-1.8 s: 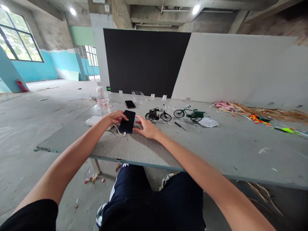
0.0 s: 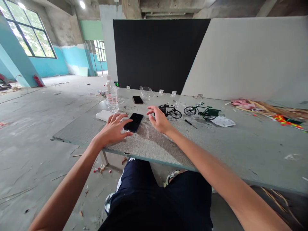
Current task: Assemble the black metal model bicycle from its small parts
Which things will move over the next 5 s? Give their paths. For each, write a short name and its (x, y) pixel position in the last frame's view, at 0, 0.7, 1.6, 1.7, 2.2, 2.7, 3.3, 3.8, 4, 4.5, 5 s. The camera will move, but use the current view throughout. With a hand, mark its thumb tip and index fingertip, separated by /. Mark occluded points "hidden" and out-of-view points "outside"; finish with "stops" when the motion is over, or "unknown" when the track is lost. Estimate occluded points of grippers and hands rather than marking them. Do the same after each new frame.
left hand: (132, 131)/(133, 120) (132, 129)/(134, 117) (130, 114)/(134, 106) (130, 114)/(134, 107) (133, 115)/(136, 110) (134, 115)/(136, 112) (136, 122)/(139, 111) stops
right hand: (150, 114)/(147, 108) (152, 112)/(149, 106) (168, 124)/(160, 121) (168, 123)/(160, 121) (168, 121)/(165, 119) (165, 123)/(164, 123) (162, 128)/(161, 128) stops

